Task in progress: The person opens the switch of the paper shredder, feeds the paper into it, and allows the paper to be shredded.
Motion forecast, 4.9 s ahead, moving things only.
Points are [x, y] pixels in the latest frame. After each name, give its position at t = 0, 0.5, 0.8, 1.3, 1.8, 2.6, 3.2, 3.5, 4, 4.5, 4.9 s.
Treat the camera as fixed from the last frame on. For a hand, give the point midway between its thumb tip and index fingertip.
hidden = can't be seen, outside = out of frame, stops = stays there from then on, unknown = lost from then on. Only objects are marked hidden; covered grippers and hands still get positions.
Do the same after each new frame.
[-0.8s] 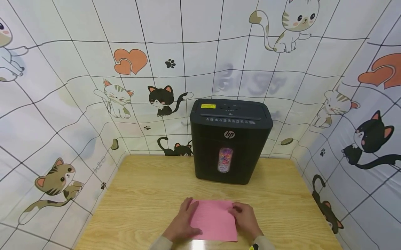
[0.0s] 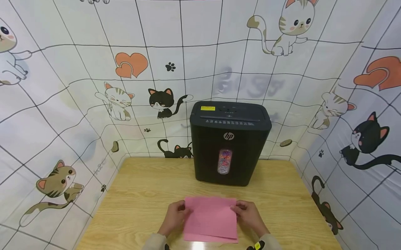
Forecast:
pink paper sheet: [211, 217] [214, 210] [213, 204] [214, 192] [214, 182] [218, 169] [220, 156] [221, 149] [226, 136] [228, 123] [230, 115]
left hand: [194, 209] [196, 204] [196, 200] [196, 188] [196, 179] [199, 164] [200, 150] [201, 142] [205, 130] [206, 117] [208, 106]
right hand: [234, 207] [238, 201] [239, 196] [239, 185] [240, 176] [244, 163] [247, 149] [250, 143] [256, 129] [258, 116] [261, 107]

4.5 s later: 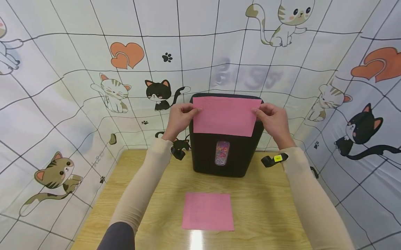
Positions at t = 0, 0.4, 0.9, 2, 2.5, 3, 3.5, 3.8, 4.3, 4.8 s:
pink paper sheet: [226, 116] [227, 107] [230, 97] [229, 95] [230, 97] [228, 99] [229, 99] stops
left hand: [204, 109] [206, 99] [208, 89] [208, 89] [209, 93] [209, 95] [209, 96] stops
right hand: [255, 109] [258, 99] [260, 90] [257, 89] [257, 93] [256, 95] [256, 96] [256, 97] [257, 97] [258, 100]

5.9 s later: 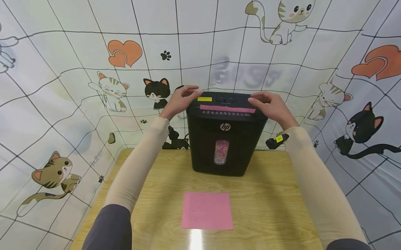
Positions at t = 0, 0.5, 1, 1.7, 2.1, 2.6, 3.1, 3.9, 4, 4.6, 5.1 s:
left hand: [203, 90] [196, 92] [185, 108] [181, 138] [183, 153] [187, 170] [192, 186] [200, 208] stops
right hand: [253, 97] [253, 100] [263, 113] [265, 140] [258, 156] [248, 170] [233, 186] [221, 211] [221, 213] [220, 216] [220, 216]

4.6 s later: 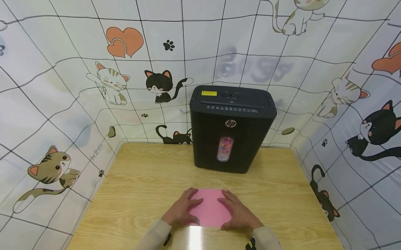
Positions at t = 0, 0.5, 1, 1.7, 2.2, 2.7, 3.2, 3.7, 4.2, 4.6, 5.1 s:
pink paper sheet: [210, 207] [210, 206] [210, 202] [210, 196] [211, 189] [212, 183] [214, 170] [217, 157] [222, 145] [224, 135] [227, 124]
left hand: [204, 211] [204, 208] [204, 212] [196, 198] [193, 189] [195, 176] [196, 165] [198, 151] [201, 139] [203, 130] [204, 118]
right hand: [222, 214] [223, 215] [228, 208] [234, 201] [234, 192] [237, 176] [241, 165] [245, 153] [251, 140] [254, 130] [258, 119]

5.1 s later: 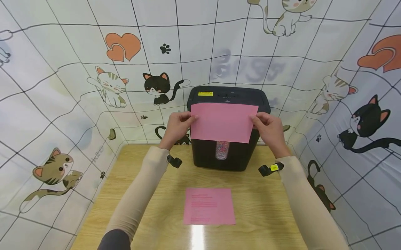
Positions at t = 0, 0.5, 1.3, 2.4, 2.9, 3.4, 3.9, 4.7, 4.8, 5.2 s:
pink paper sheet: [222, 122] [227, 109] [230, 93] [231, 87] [231, 90] [231, 92] stops
left hand: [201, 118] [202, 104] [205, 87] [210, 82] [209, 86] [209, 88] [210, 89] stops
right hand: [252, 116] [257, 102] [262, 85] [262, 79] [260, 84] [259, 89] [259, 90] stops

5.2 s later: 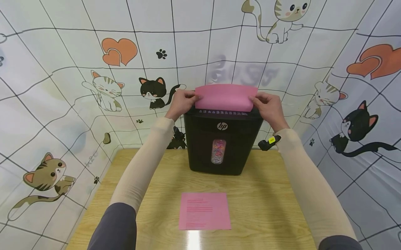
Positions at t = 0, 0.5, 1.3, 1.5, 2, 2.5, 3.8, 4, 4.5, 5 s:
pink paper sheet: [226, 98] [224, 98] [225, 99] [224, 100] [224, 105] [224, 108] hidden hidden hidden hidden
left hand: [204, 96] [204, 96] [203, 98] [204, 97] [205, 94] [200, 92] [185, 126] [183, 133] [182, 154] [185, 175]
right hand: [252, 97] [251, 96] [252, 99] [252, 99] [252, 97] [250, 96] [260, 124] [260, 131] [255, 148] [247, 168]

